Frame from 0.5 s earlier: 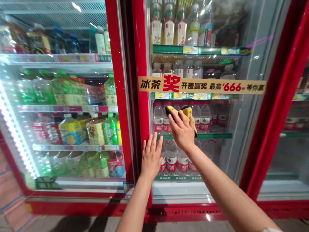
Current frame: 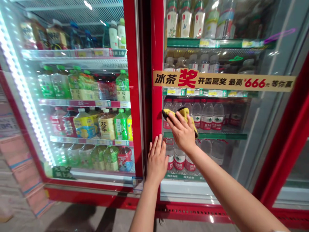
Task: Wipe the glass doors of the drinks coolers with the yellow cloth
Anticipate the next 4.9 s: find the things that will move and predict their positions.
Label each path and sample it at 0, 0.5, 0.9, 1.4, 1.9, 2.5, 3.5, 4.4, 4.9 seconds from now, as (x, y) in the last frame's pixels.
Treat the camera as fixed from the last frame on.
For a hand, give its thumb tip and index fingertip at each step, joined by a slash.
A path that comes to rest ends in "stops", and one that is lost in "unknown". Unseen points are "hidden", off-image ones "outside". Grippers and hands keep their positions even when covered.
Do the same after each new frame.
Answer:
yellow and black cleaning cloth: (180, 120) (170, 122) (170, 111) (168, 101) (170, 144) (171, 158) (183, 146) (214, 148) (221, 144)
left hand: (165, 155)/(166, 139) (161, 157)/(164, 147) (161, 158)/(163, 147) (158, 157)/(160, 144) (154, 159)/(153, 147) (151, 159)/(151, 146) (163, 157)/(162, 144) (186, 159)/(188, 144) (199, 157)/(206, 140)
right hand: (174, 128)/(167, 121) (162, 133)/(153, 128) (163, 123)/(152, 118) (161, 112)/(151, 106) (161, 158)/(155, 153) (163, 172)/(157, 167) (176, 153)/(169, 143) (206, 153)/(201, 142) (213, 149)/(209, 139)

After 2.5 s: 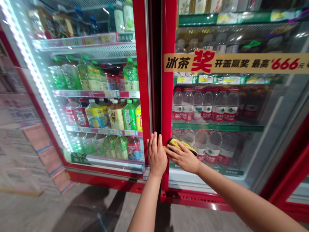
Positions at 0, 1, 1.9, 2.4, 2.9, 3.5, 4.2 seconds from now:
yellow and black cleaning cloth: (180, 148) (192, 135) (226, 138) (233, 135) (254, 135) (276, 123) (270, 151)
left hand: (160, 147)/(160, 135) (172, 146)/(171, 133) (195, 148)/(198, 133) (208, 147)/(217, 130) (222, 148)/(238, 131) (234, 152)/(254, 136) (231, 156)/(253, 145)
right hand: (171, 160)/(166, 156) (185, 142)/(178, 132) (216, 143)/(212, 132) (224, 139)/(220, 129) (245, 140)/(243, 127) (264, 130)/(262, 117) (259, 155)/(271, 143)

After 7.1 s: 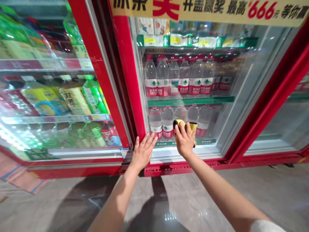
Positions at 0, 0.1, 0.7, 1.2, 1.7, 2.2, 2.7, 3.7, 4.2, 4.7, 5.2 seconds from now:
yellow and black cleaning cloth: (185, 129) (174, 130) (175, 140) (175, 132) (175, 129) (206, 130) (173, 127) (158, 129) (153, 123) (154, 130) (155, 142)
left hand: (151, 149)/(157, 138) (148, 150)/(154, 139) (146, 152)/(150, 141) (148, 150)/(153, 139) (148, 149)/(152, 138) (151, 148)/(154, 138) (146, 151)/(150, 140) (142, 155)/(144, 143) (142, 155)/(144, 148) (141, 155)/(144, 147) (136, 155)/(139, 144)
right hand: (177, 136)/(174, 127) (169, 137)/(163, 129) (168, 145)/(160, 140) (171, 140)/(163, 133) (171, 138)/(164, 131) (197, 133)/(198, 122) (166, 134)/(161, 125) (154, 138)/(145, 130) (149, 131)/(138, 121) (149, 137)/(139, 129) (152, 149)/(140, 144)

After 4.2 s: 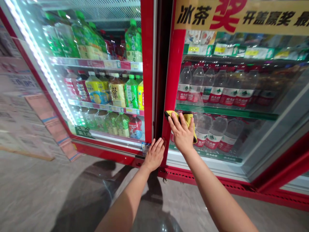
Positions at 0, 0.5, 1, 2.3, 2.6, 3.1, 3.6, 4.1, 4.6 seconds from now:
yellow and black cleaning cloth: (182, 123) (181, 131) (178, 142) (180, 148) (182, 160) (182, 162) (192, 157) (206, 154) (222, 152)
left hand: (162, 152)/(165, 146) (161, 151)/(166, 144) (157, 150)/(162, 140) (156, 154)/(163, 143) (160, 160)/(169, 150) (162, 154)/(170, 145) (169, 152)/(178, 144) (182, 153)/(193, 146) (194, 157)/(206, 149)
right hand: (175, 130)/(168, 118) (174, 136)/(166, 126) (173, 148)/(164, 141) (174, 153)/(165, 148) (177, 165)/(167, 161) (176, 166)/(168, 163) (188, 162)/(179, 157) (204, 160)/(195, 154) (216, 158)/(211, 149)

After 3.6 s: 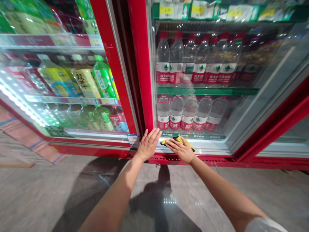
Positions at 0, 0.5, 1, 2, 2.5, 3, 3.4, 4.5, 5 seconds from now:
yellow and black cleaning cloth: (178, 142) (192, 137) (206, 133) (230, 138) (224, 143) (225, 142) (220, 140) (201, 147) (209, 147)
left hand: (154, 142)/(161, 132) (167, 140)/(177, 132) (180, 142)/(190, 133) (195, 146)/(208, 139) (196, 146)/(210, 139) (195, 147)/(208, 140) (192, 148)/(204, 141) (187, 146)/(199, 141) (181, 149)/(192, 143)
right hand: (174, 147)/(165, 144) (189, 143)/(180, 139) (201, 139)/(197, 132) (226, 138)/(238, 133) (228, 139)/(237, 138) (227, 141)/(238, 139) (226, 138)/(238, 139) (210, 140)/(214, 136) (219, 144)/(224, 145)

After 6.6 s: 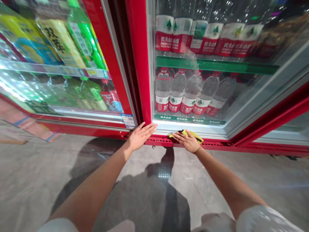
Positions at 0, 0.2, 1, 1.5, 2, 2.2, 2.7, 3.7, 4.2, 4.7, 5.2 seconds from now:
yellow and black cleaning cloth: (186, 136) (172, 133) (173, 135) (166, 132) (164, 124) (163, 123) (157, 115) (167, 134) (207, 137) (214, 135) (228, 127)
left hand: (145, 135)/(158, 130) (145, 136)/(158, 131) (142, 134)/(153, 128) (140, 135)/(152, 128) (134, 133)/(144, 122) (134, 133)/(144, 121) (131, 130)/(137, 117) (146, 132)/(156, 123) (168, 131)/(178, 127) (187, 135)/(200, 133) (194, 130)/(207, 124)
right hand: (180, 141)/(171, 137) (169, 140)/(159, 136) (167, 140)/(156, 137) (162, 137)/(152, 133) (160, 130)/(150, 124) (159, 128)/(149, 123) (151, 121)/(140, 115) (159, 141)/(151, 139) (199, 141)/(190, 140) (206, 140)/(197, 139) (220, 132)/(212, 129)

